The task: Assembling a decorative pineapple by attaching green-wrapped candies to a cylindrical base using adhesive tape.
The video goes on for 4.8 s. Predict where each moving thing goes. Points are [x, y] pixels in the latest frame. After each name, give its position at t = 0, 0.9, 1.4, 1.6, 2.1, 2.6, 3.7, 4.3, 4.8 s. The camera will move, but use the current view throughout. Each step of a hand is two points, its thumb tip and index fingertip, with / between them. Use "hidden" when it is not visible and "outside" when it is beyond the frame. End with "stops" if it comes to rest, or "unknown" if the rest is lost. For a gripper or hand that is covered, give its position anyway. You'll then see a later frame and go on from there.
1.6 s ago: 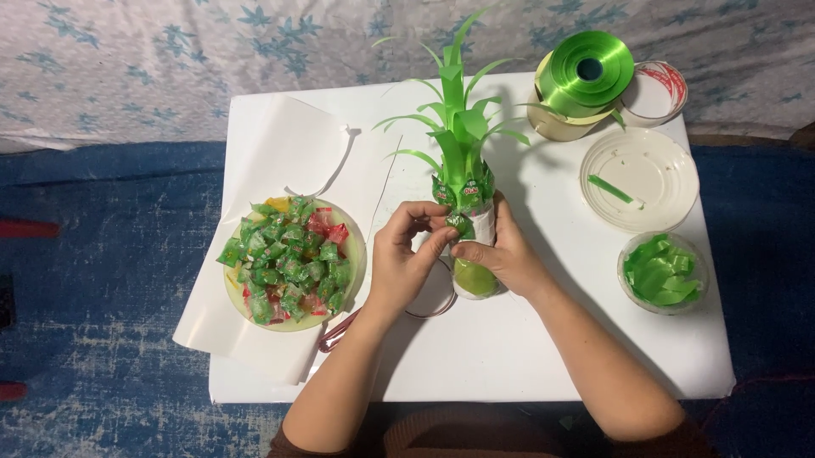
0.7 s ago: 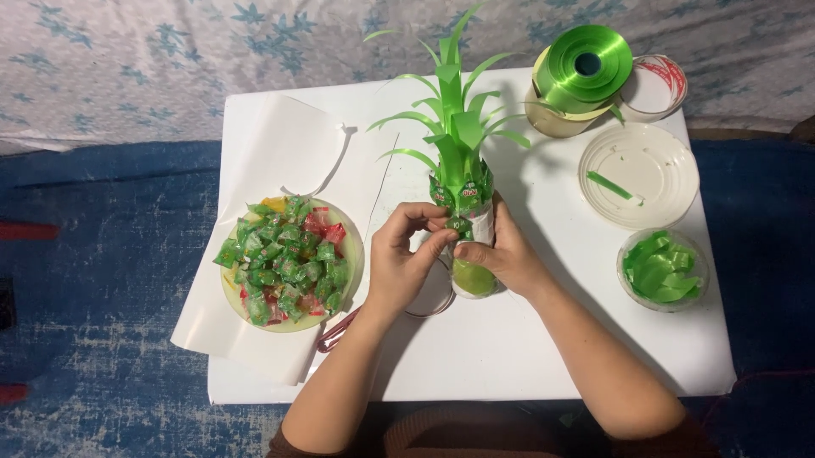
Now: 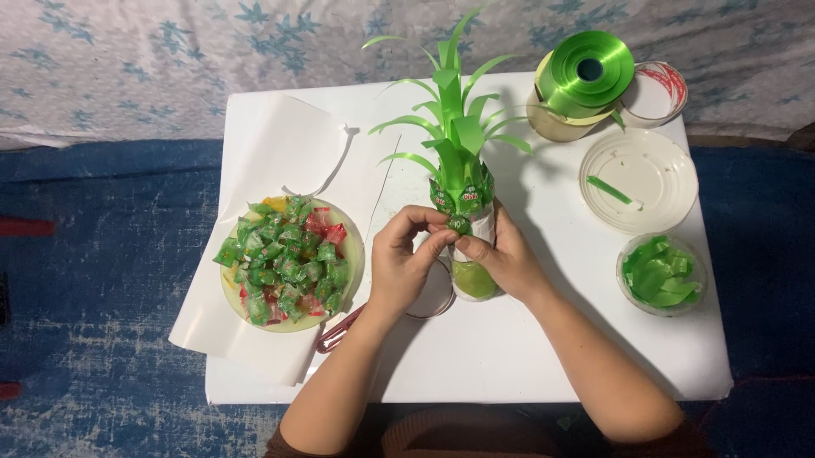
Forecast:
decorative pineapple with white cylindrical base and green ribbon leaves: [469, 206] [469, 207] [474, 206] [472, 209] [469, 210] [474, 204] [472, 213] [431, 231] [421, 226]
green-wrapped candy: [460, 225] [464, 227] [474, 221] [472, 227] [471, 229] [473, 221] [471, 239] hidden hidden
left hand: [455, 235]/[444, 219] [460, 230]/[441, 228] [466, 235]/[452, 223] [466, 238]/[451, 225] [462, 238]/[449, 224] [455, 231]/[436, 214] [463, 245]/[417, 194] [452, 248]/[429, 183] [444, 281]/[434, 206]
right hand: [457, 239]/[465, 190] [460, 233]/[462, 209] [469, 231]/[464, 207] [465, 235]/[457, 209] [472, 236]/[459, 203] [481, 234]/[482, 179] [462, 255]/[488, 174] [435, 274]/[436, 220] [421, 277]/[457, 196]

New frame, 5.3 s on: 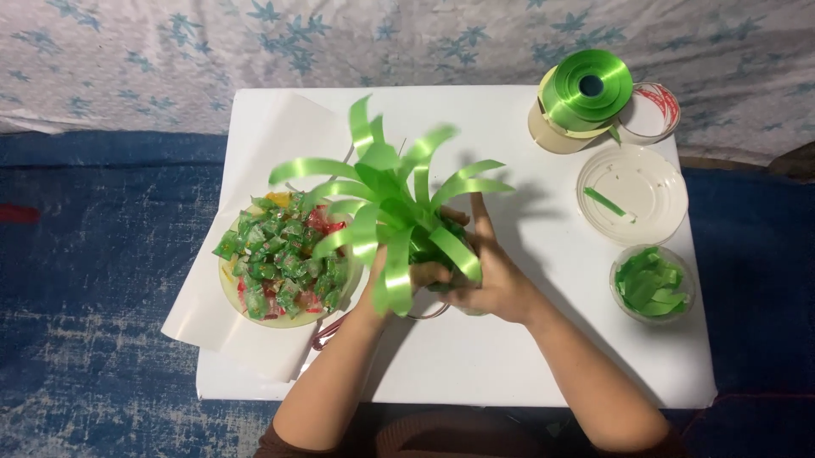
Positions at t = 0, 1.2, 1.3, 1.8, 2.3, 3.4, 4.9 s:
decorative pineapple with white cylindrical base and green ribbon leaves: [427, 239] [457, 222] [456, 221] [466, 218] [467, 219] [467, 197] [535, 147]
green-wrapped candy: hidden [463, 246] [463, 245] [477, 241] [479, 239] hidden hidden
left hand: [446, 290]/[454, 213] [471, 253]/[388, 172] [471, 252]/[385, 172] [476, 260]/[397, 177] [470, 260]/[401, 181] [465, 241]/[379, 170] [458, 233]/[469, 214]
right hand: [439, 296]/[472, 191] [471, 257]/[503, 181] [468, 259]/[503, 177] [476, 255]/[487, 182] [482, 251]/[477, 186] [497, 223]/[505, 173] [496, 188]/[581, 136]

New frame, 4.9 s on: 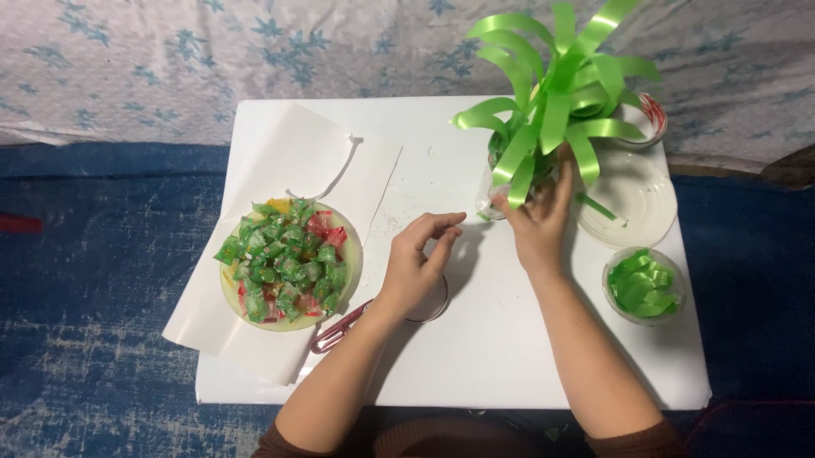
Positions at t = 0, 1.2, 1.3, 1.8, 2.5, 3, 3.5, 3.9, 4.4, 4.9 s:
decorative pineapple with white cylindrical base and green ribbon leaves: [525, 153] [460, 221] [458, 221] [457, 216] [470, 232] [477, 220] [517, 167] [538, 155] [539, 170] [568, 183]
left hand: [452, 235]/[463, 217] [413, 220]/[420, 204] [419, 225]/[423, 221] [427, 224]/[429, 224] [427, 233]/[422, 223] [409, 222]/[416, 221] [409, 222]/[419, 219] [479, 260]/[483, 246] [463, 259]/[467, 257] [455, 250]/[451, 252]
right hand: [489, 192]/[569, 142] [492, 258]/[506, 169] [490, 256]/[505, 171] [485, 259]/[508, 168] [508, 265]/[495, 187] [508, 256]/[519, 164] [507, 215]/[561, 151] [522, 200]/[567, 159] [520, 207]/[562, 168] [504, 228]/[601, 180]

